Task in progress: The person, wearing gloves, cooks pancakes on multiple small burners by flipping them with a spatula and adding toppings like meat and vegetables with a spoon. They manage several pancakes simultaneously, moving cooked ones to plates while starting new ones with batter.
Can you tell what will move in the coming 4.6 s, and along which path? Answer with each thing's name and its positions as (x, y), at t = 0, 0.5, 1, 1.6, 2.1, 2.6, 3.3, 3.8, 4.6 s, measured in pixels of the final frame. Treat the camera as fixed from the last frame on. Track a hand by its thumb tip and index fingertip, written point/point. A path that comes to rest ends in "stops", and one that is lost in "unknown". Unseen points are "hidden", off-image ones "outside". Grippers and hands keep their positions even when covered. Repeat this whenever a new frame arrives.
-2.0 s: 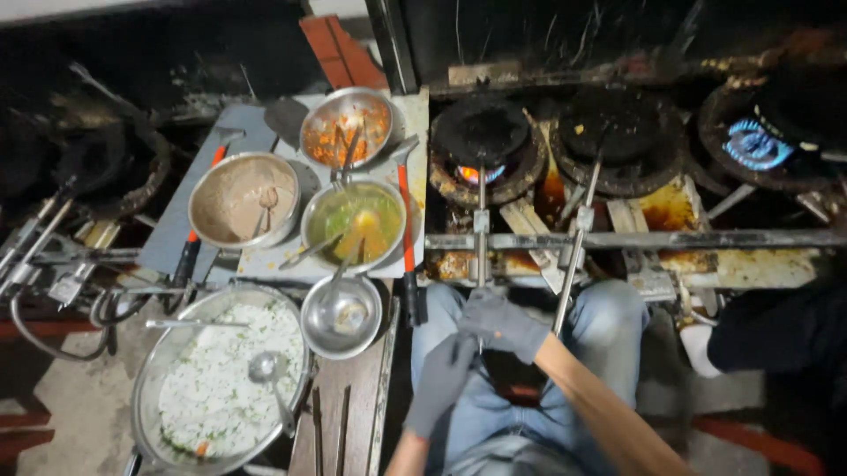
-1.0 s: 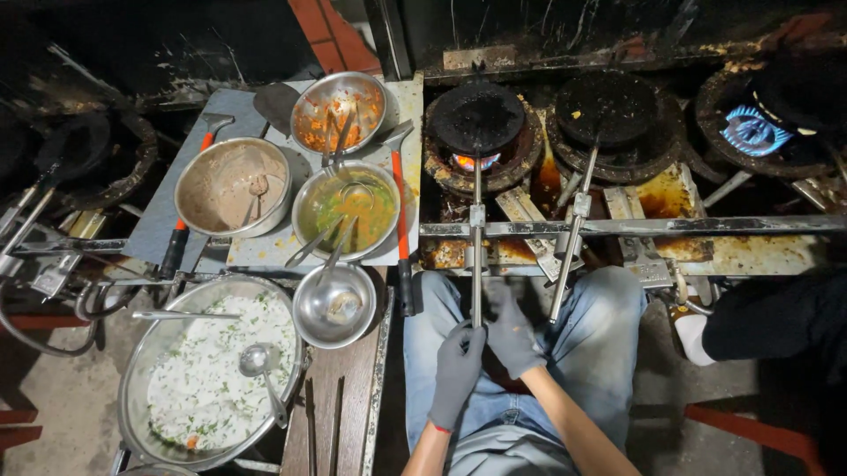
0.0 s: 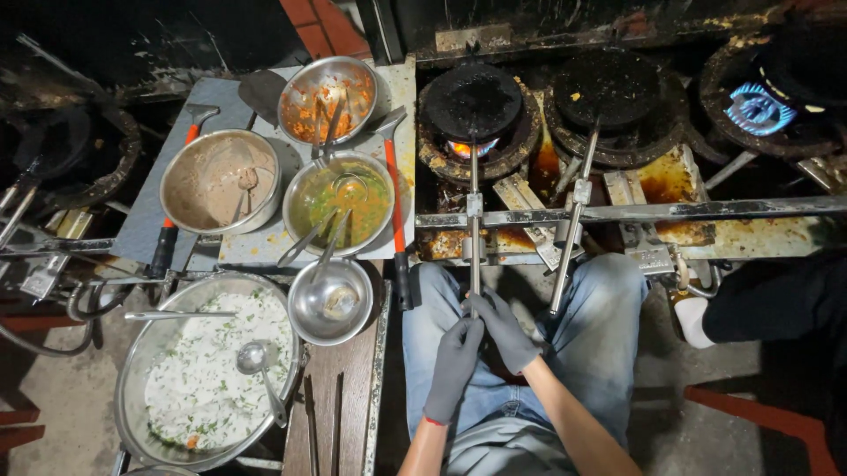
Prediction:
orange-handled metal scraper: (396, 206) (396, 206) (396, 206) (396, 206) (397, 207) (443, 240) (445, 285) (431, 259) (416, 242)
black pan lid with long steel handle: (474, 106) (471, 104) (476, 97) (479, 103) (472, 101) (494, 101) (493, 112) (476, 110) (470, 101)
left hand: (479, 324)/(485, 330) (478, 325)/(485, 335) (478, 325)/(485, 330) (427, 293)/(421, 290) (411, 263)/(402, 254) (440, 339)/(439, 331) (435, 367)/(449, 368) (419, 350)/(419, 342) (407, 337)/(392, 320)
right hand: (474, 299)/(467, 297) (468, 305)/(463, 308) (469, 301)/(462, 300) (471, 298)/(465, 293) (452, 291)/(455, 295) (467, 285)/(474, 287) (462, 292)/(474, 295) stops

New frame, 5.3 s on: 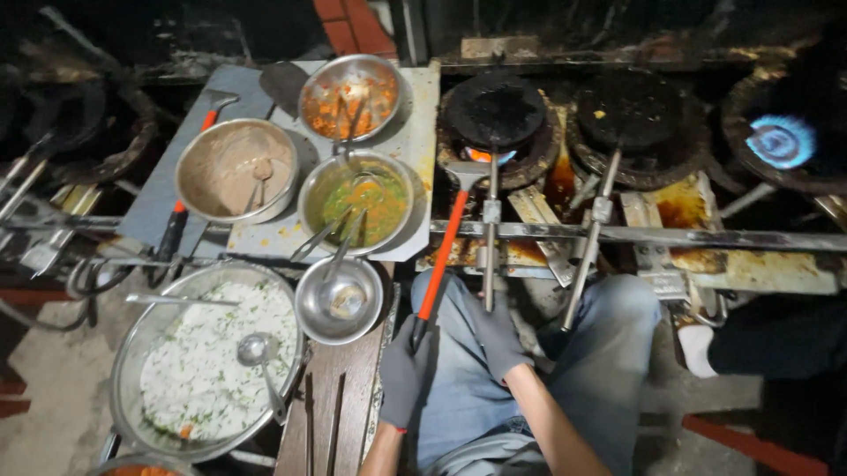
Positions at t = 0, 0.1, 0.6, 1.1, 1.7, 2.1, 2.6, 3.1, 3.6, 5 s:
orange-handled metal scraper: (445, 251) (439, 251) (403, 235) (389, 247) (406, 217) (414, 228) (424, 232) (431, 242) (444, 244) (460, 239)
black pan lid with long steel handle: (495, 112) (497, 110) (488, 116) (465, 118) (491, 102) (499, 105) stops
left hand: (429, 332)/(418, 316) (429, 334)/(419, 321) (419, 307)/(396, 290) (233, 194)/(231, 199) (422, 276)/(399, 258) (416, 307)/(405, 295) (416, 322)/(405, 308) (417, 324)/(407, 309) (427, 325)/(418, 308) (440, 317)/(435, 301)
right hand: (469, 296)/(479, 295) (469, 298)/(485, 293) (468, 304)/(491, 292) (424, 295)/(447, 271) (469, 297)/(486, 291) (473, 297)/(485, 291) (475, 291)/(484, 288) (471, 297)/(488, 285) (477, 297)/(486, 292) (463, 310)/(475, 312)

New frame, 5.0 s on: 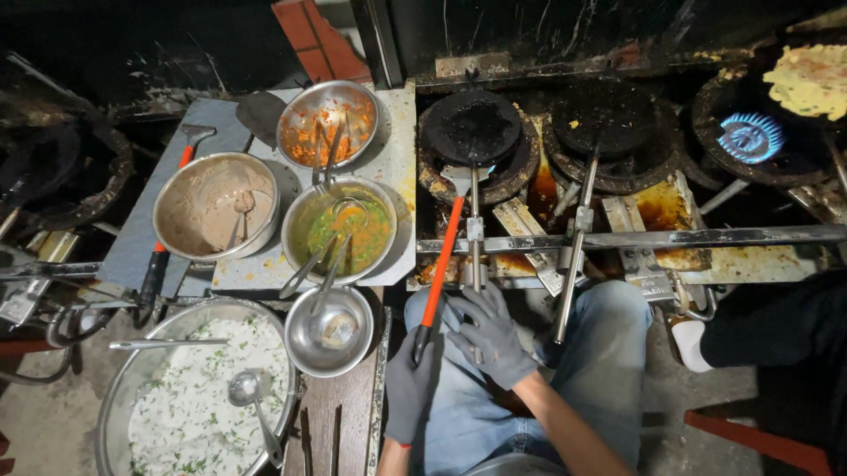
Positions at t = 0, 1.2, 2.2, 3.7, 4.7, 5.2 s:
orange-handled metal scraper: (443, 262) (400, 184) (382, 195) stops
black pan lid with long steel handle: (472, 128) (454, 73) (414, 80) (461, 1) (453, 145) (452, 107)
small metal spoon tongs: (241, 219) (241, 219) (228, 215) (446, 105) (226, 222) (226, 222)
long flat metal tongs: (322, 443) (322, 443) (322, 443) hidden outside (379, 437)
left hand: (431, 344)/(423, 328) (413, 248)/(406, 243) (204, 215)/(200, 222) (440, 121)/(434, 112) (299, 451)/(282, 450) (363, 470)/(369, 461)
right hand: (453, 335)/(465, 336) (492, 69)/(477, 91) (472, 165)/(482, 205) outside (475, 341)/(494, 333) (486, 209)/(499, 206)

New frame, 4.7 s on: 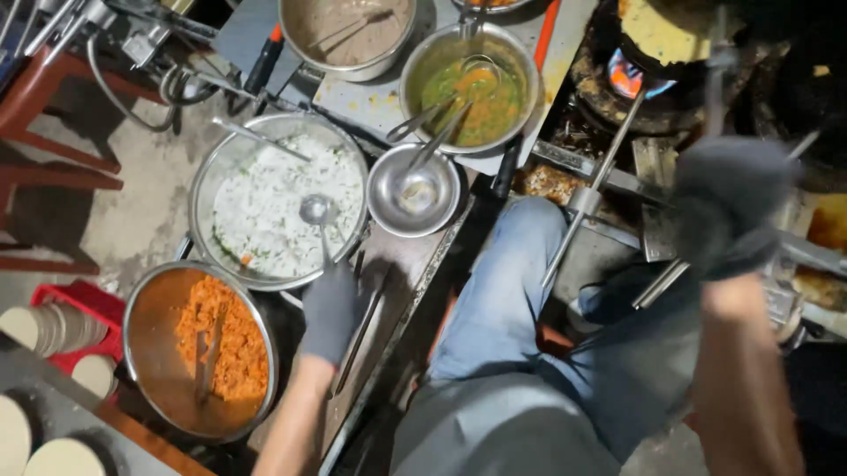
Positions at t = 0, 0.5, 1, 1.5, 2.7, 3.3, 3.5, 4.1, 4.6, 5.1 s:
orange-handled metal scraper: (536, 73) (536, 73) (536, 73) (536, 73) (536, 73) (536, 73) (536, 73) (536, 73) (536, 73) (589, 127)
black pan lid with long steel handle: (708, 16) outside outside outside hidden hidden hidden (556, 84) (618, 39) outside
long flat metal tongs: (360, 324) (438, 307) (668, 65) (679, 10) outside outside outside (291, 365) (413, 335) (413, 335)
yellow pancake: (666, 29) (666, 29) (666, 29) outside (116, 309) outside outside stops
left hand: (360, 286)/(346, 279) (409, 325)/(414, 321) (605, 118)/(604, 110) (629, 55)/(626, 52) outside/(100, 469) outside outside (307, 395)/(300, 380) (493, 195)/(471, 176) (546, 235)/(541, 204)
right hand: (612, 269)/(628, 269) (723, 122)/(742, 125) outside outside (356, 397)/(336, 384) outside outside/(268, 475) (421, 324)/(422, 322) (518, 301)/(531, 300) outside

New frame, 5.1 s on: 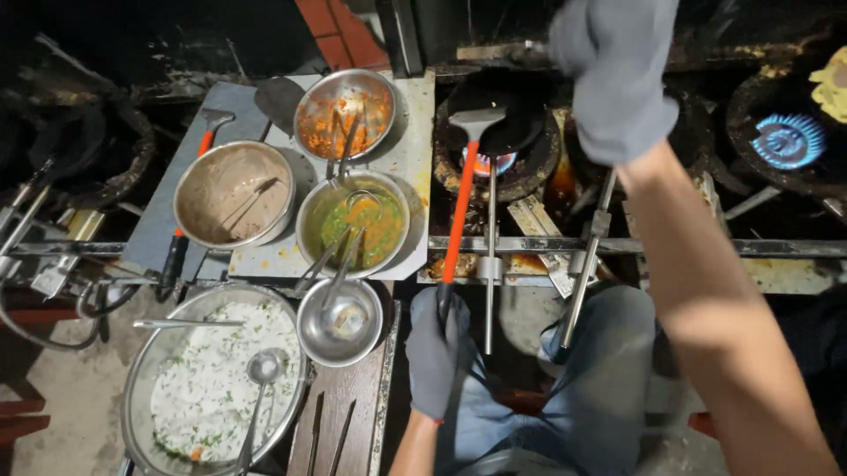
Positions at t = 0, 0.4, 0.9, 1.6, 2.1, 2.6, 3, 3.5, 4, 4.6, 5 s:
orange-handled metal scraper: (459, 214) (465, 165) (452, 153) (427, 156) (450, 282) (408, 276) stops
black pan lid with long steel handle: (500, 53) (498, 58) (506, 46) (494, 62) (493, 59) (461, 140) (445, 163) (429, 175) (414, 186) stops
steel ladle: (261, 389) (261, 389) (261, 389) (261, 389) (261, 389) (261, 389) (251, 397) (267, 385) (267, 402) (268, 419) (248, 444)
left hand: (452, 310)/(440, 286) (454, 235)/(442, 217) (440, 222)/(427, 211) (403, 190)/(404, 186) (409, 366)/(425, 354) (401, 351)/(390, 333) (216, 467)/(197, 468) (214, 432)/(215, 422) (238, 452)/(229, 439) outside outside
right hand: (579, 45)/(585, 88) outside/(613, 20) outside/(620, 21) outside/(590, 39) (545, 57)/(570, 111) (483, 311)/(508, 310) (468, 361)/(472, 359) (461, 368)/(461, 369) (445, 363)/(456, 369) (454, 373)/(450, 368) (451, 369)/(456, 363)

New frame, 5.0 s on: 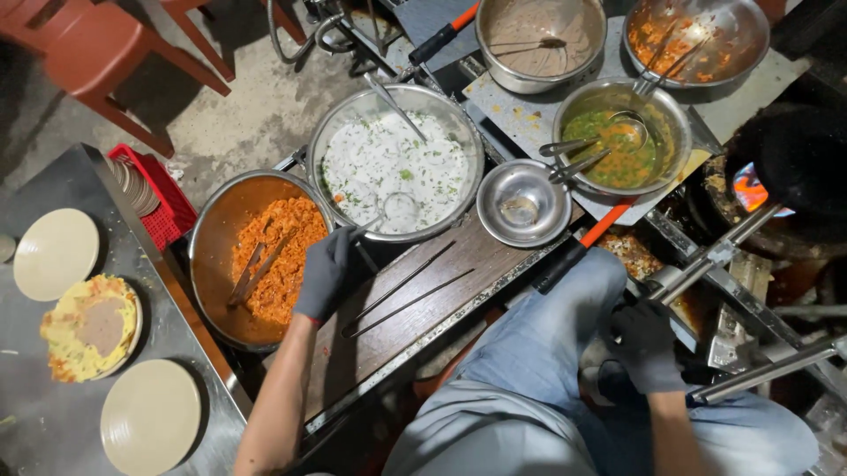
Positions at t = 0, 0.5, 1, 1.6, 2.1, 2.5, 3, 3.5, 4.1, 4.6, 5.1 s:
black pan lid with long steel handle: (810, 159) (811, 165) (820, 162) outside outside outside outside outside outside outside outside
steel ladle: (380, 221) (381, 219) (383, 216) (842, 207) outside outside outside outside (736, 88) (732, 133) (727, 186)
left hand: (345, 234)/(353, 229) (307, 233)/(336, 234) (322, 235)/(340, 233) (623, 167)/(638, 177) outside outside outside outside (456, 152)/(471, 136) (516, 144)/(515, 106) (658, 74)/(652, 71)
right hand: (602, 326)/(612, 327) (603, 330)/(611, 329) (602, 330)/(608, 325) outside outside outside outside outside outside outside outside

